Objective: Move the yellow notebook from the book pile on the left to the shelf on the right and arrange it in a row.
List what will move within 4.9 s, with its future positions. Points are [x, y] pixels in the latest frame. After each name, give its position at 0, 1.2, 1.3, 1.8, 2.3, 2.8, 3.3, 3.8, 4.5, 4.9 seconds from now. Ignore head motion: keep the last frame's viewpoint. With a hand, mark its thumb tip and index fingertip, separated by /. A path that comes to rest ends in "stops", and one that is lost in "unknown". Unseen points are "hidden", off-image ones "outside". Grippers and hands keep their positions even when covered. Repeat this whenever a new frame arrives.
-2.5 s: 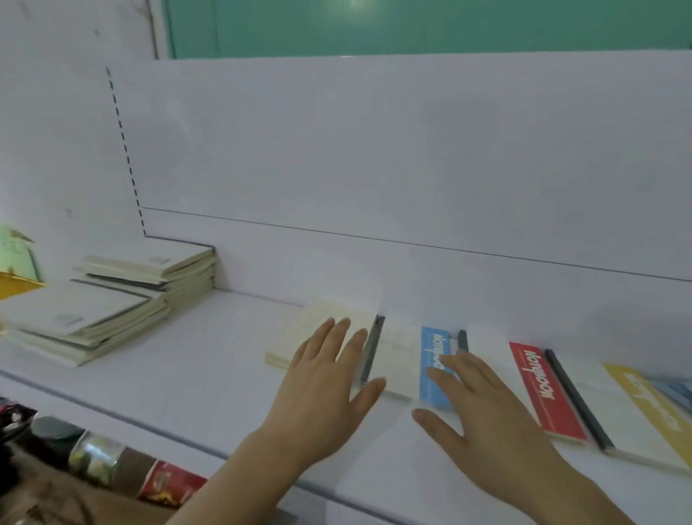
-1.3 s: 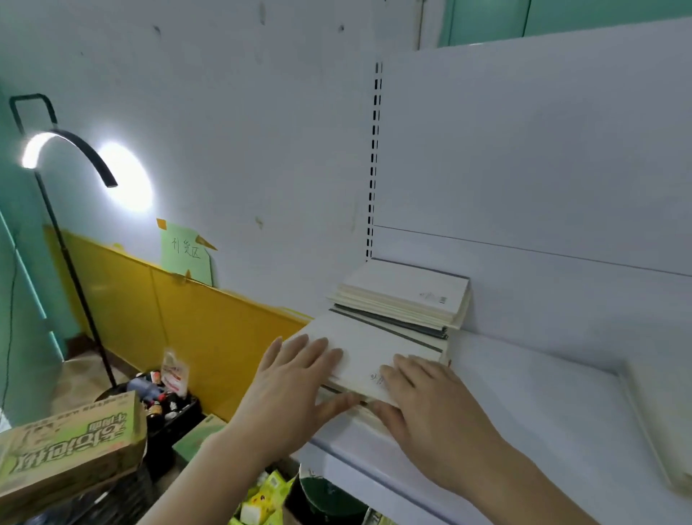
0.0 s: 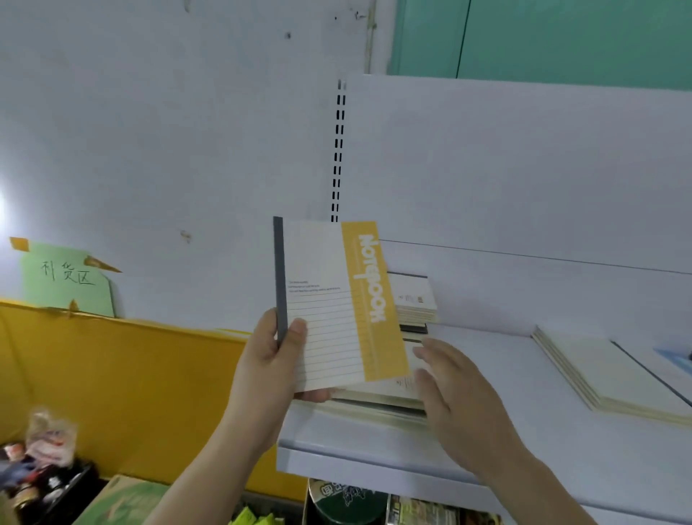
yellow-striped notebook: [337, 303] [396, 337] hidden hidden hidden hidden hidden hidden hidden hidden
yellow-striped notebook: [384, 388] [405, 337] [407, 337] [509, 358] outside outside outside outside outside outside
left hand: [302, 319]/[309, 306] [364, 346]/[375, 337] [370, 347]/[381, 337] [469, 361]/[485, 358] outside outside outside outside outside outside
right hand: [418, 368]/[410, 346] [470, 350]/[445, 356] [469, 353]/[446, 352] [583, 409]/[590, 362] outside outside outside outside outside outside

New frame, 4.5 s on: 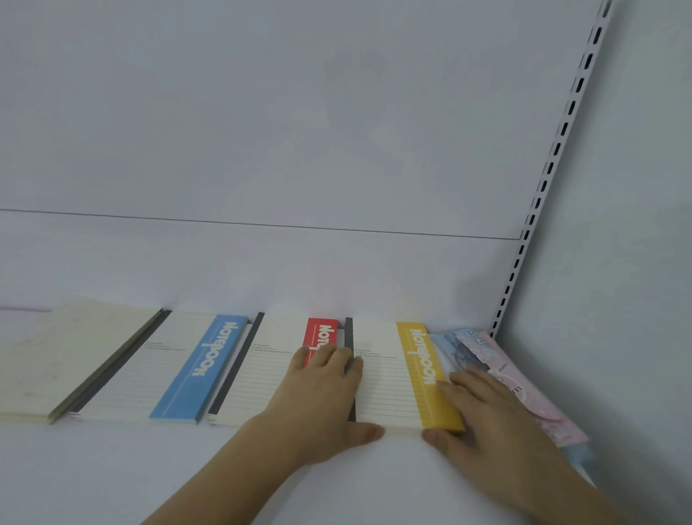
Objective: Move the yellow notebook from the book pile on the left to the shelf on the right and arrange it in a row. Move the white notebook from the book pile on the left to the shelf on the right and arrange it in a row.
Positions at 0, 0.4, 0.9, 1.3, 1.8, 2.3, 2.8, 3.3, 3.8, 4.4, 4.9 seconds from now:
left hand: [382, 423]/[359, 357] [350, 402]/[330, 332] outside outside outside outside outside outside outside outside outside
right hand: [426, 430]/[432, 380] [389, 421]/[399, 381] outside/[7, 410] outside outside outside outside outside outside outside outside

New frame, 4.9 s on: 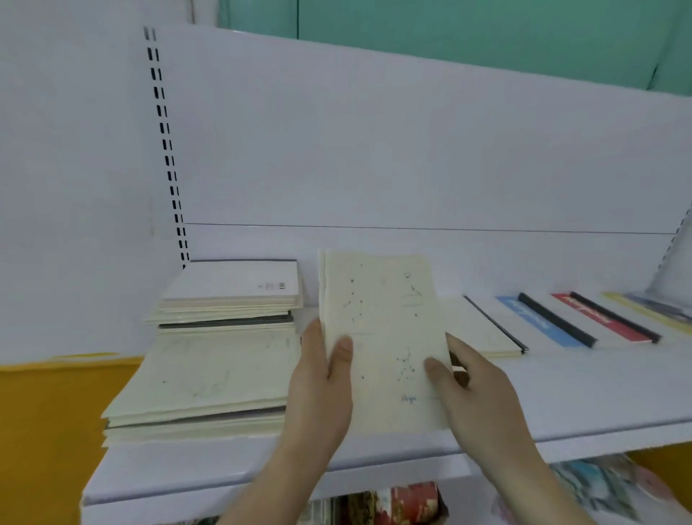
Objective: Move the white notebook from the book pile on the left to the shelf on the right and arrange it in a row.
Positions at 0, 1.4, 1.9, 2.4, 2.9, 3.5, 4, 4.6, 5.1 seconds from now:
cream-white notebook with blue specks: [384, 341] [391, 328] [388, 328] stops
cream-white notebook with green specks: [211, 371] [211, 371] [211, 371] [211, 371] [231, 362] [254, 316] [224, 331] [144, 319] [182, 308]
cream-white patterned notebook: hidden hidden hidden hidden hidden [170, 383] [225, 361] [281, 338] [234, 316]
left hand: [343, 331]/[341, 318] [396, 364]/[360, 333] [382, 358]/[355, 331] [363, 330]/[354, 317] [260, 394]/[228, 365] [244, 343]/[218, 307] [175, 347]/[175, 302] [90, 339]/[79, 291] [207, 324]/[207, 288]
right hand: [431, 355]/[419, 334] [421, 352]/[409, 345] [412, 356]/[411, 353] [391, 352]/[375, 326] [273, 401]/[273, 357] [296, 373]/[302, 356] [324, 369]/[315, 326] [333, 332]/[329, 339] [226, 391]/[242, 348]

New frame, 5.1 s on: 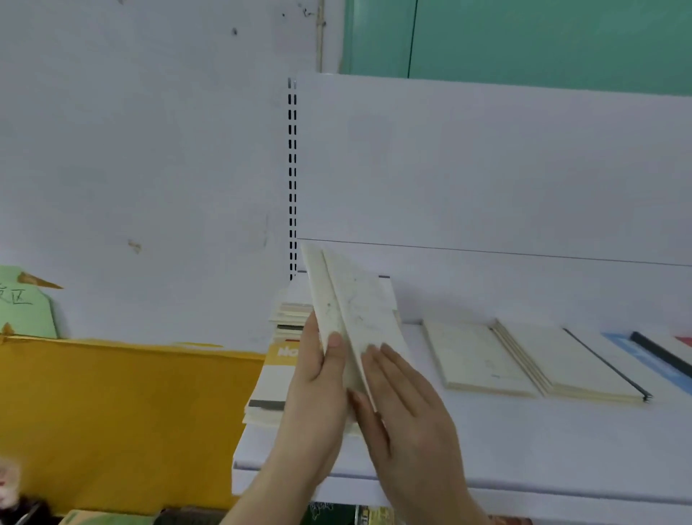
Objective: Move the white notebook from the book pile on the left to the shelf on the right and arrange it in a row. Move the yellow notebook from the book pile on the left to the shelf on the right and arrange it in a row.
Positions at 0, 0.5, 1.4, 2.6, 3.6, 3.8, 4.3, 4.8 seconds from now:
cream-white patterned notebook: [370, 325] [441, 341] [470, 356] [471, 349] [479, 347] stops
yellow-striped notebook: [279, 377] [279, 377] [279, 377] [279, 377] [329, 362] [316, 335] [301, 355] [262, 356]
yellow-striped notebook: hidden hidden hidden hidden [312, 387] [312, 387] [370, 376] [366, 332]
left hand: [340, 329]/[339, 298] [405, 344]/[404, 310] [441, 342]/[433, 350] [478, 369]/[459, 333] [316, 370]/[286, 323] [355, 355]/[307, 310] [255, 355]/[260, 334] [228, 356]/[237, 334]
right hand: [355, 390]/[365, 354] [477, 386]/[490, 347] [509, 364]/[514, 371] [503, 377]/[491, 353] [388, 384]/[386, 383] [376, 391]/[374, 375] [365, 409]/[367, 366] [420, 343]/[424, 375]

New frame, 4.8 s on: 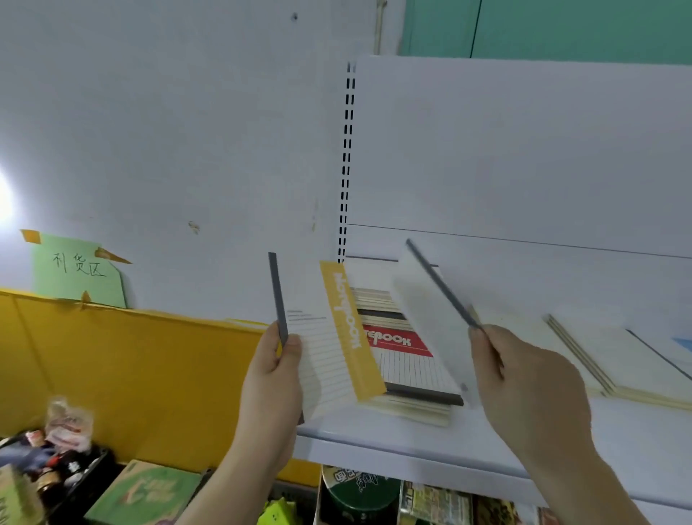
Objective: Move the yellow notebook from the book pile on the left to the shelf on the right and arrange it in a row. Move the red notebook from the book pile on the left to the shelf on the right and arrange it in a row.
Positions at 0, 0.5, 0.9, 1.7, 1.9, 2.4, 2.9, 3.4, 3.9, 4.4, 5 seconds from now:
yellow-striped notebook: [322, 333] [397, 328] hidden hidden hidden hidden hidden hidden hidden hidden hidden
yellow-striped notebook: [438, 314] [420, 330] [613, 402] outside outside outside outside outside outside stops
left hand: [292, 330]/[300, 311] [388, 342]/[395, 319] [534, 374]/[543, 347] outside outside outside outside outside outside outside [496, 429]/[434, 381]
right hand: [484, 330]/[486, 362] [405, 413]/[402, 369] [616, 459]/[658, 395] outside outside outside outside outside outside outside [538, 431]/[507, 366]

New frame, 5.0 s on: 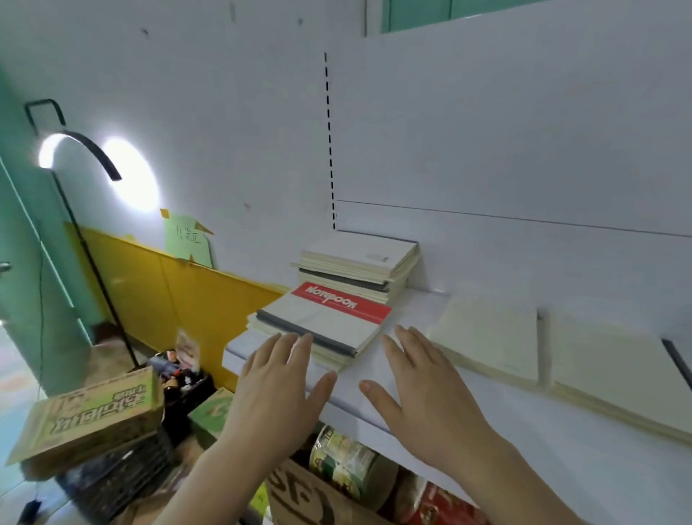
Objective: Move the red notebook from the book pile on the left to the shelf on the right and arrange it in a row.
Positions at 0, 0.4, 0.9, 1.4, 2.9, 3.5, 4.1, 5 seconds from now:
red-striped notebook: [324, 317] [319, 312] [316, 286] [291, 298] [317, 307] hidden hidden hidden
red-striped notebook: hidden hidden [283, 304] [283, 304] [295, 302] [686, 479] outside outside
left hand: [337, 367]/[311, 323] [305, 328]/[299, 307] [272, 301]/[276, 275] [251, 300]/[254, 273] [281, 303]/[283, 264] [582, 433]/[579, 349] outside outside
right hand: [365, 375]/[384, 324] [321, 338]/[337, 315] [316, 315]/[331, 325] [330, 344]/[338, 297] [285, 359]/[327, 313] outside outside outside

